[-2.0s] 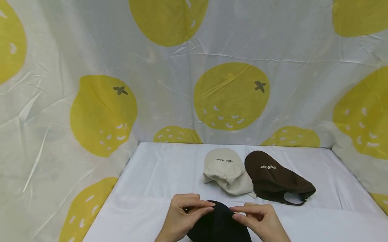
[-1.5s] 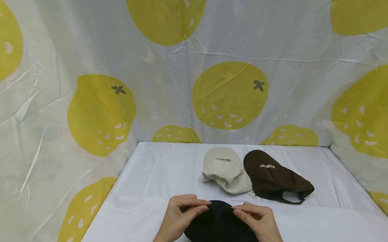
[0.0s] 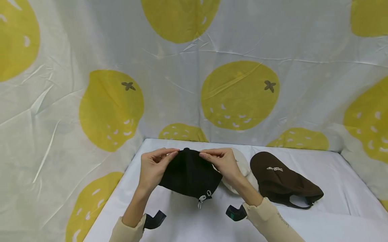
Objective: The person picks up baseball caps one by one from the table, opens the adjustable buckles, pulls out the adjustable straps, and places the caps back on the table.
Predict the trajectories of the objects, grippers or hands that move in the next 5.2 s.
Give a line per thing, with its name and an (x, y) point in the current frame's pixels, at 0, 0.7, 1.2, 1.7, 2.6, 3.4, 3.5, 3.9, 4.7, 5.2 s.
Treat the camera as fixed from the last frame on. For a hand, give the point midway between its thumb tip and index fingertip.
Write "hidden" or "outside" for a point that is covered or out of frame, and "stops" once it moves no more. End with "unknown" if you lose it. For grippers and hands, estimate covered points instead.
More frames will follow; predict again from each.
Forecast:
black baseball cap: (190, 173) (180, 151) (181, 163) (184, 163) (194, 157) stops
left hand: (174, 153) (171, 138) (170, 154) (171, 159) (188, 157) (218, 171) (220, 173) (223, 176) stops
right hand: (197, 154) (188, 139) (186, 154) (187, 158) (216, 155) (237, 174) (236, 177) (233, 179) stops

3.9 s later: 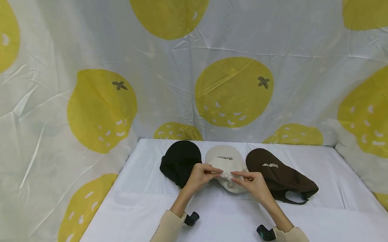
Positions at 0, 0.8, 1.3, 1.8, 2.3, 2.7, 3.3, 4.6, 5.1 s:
cream baseball cap: (227, 169) (228, 169) (229, 172) (230, 182) (232, 188) (232, 187) (232, 188) (219, 178) (219, 179)
left hand: (218, 175) (217, 176) (218, 174) (219, 171) (220, 170) (221, 167) (221, 167) (205, 158) (205, 159)
right hand: (228, 177) (226, 180) (228, 177) (230, 173) (233, 172) (235, 170) (235, 169) (225, 183) (227, 183)

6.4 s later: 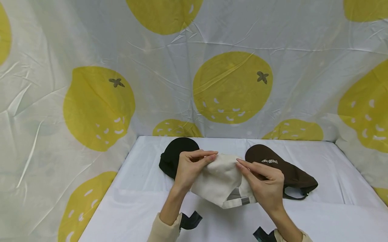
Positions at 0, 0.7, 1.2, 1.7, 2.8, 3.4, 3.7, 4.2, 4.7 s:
cream baseball cap: (222, 179) (230, 177) (231, 176) (231, 174) (227, 170) (220, 196) (223, 184) (227, 180) (228, 182)
left hand: (213, 157) (231, 190) (234, 197) (237, 194) (224, 174) (215, 166) (215, 166) (217, 167) (225, 173)
right hand: (235, 166) (239, 162) (241, 161) (243, 160) (240, 167) (234, 173) (236, 171) (242, 167) (237, 176)

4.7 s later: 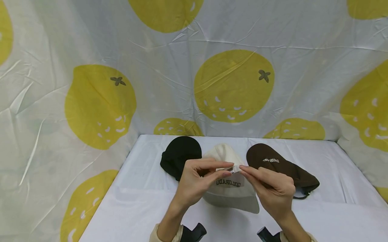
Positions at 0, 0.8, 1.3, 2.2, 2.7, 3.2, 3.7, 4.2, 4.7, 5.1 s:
left hand: (227, 171) (228, 177) (228, 178) (221, 168) (222, 170) (225, 175) (221, 175) stops
right hand: (239, 174) (235, 182) (231, 184) (230, 178) (230, 176) (223, 185) (222, 184) (224, 180) (225, 177) (226, 177)

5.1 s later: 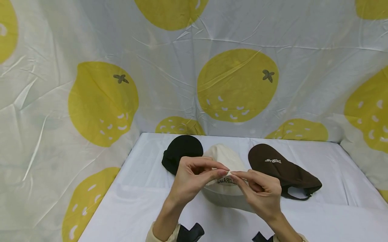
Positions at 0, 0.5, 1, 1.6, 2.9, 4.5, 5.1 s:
cream baseball cap: (227, 179) (227, 179) (228, 180) (226, 179) (222, 179) (221, 196) (224, 197)
left hand: (222, 174) (223, 175) (224, 175) (217, 168) (208, 160) (184, 147) (182, 147)

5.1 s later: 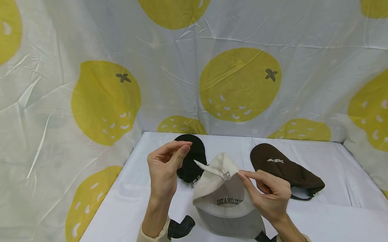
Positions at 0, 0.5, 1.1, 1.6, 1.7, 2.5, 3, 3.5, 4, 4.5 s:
cream baseball cap: (226, 196) (240, 191) (249, 187) (255, 186) (255, 186) (249, 185) (243, 184) (240, 182) (243, 188) (244, 192)
left hand: (185, 146) (192, 148) (229, 160) (244, 167) (244, 167) (236, 161) (230, 159) (232, 163) (236, 167) (238, 168)
right hand: (236, 176) (247, 168) (262, 161) (267, 160) (266, 160) (258, 163) (253, 165) (250, 169) stops

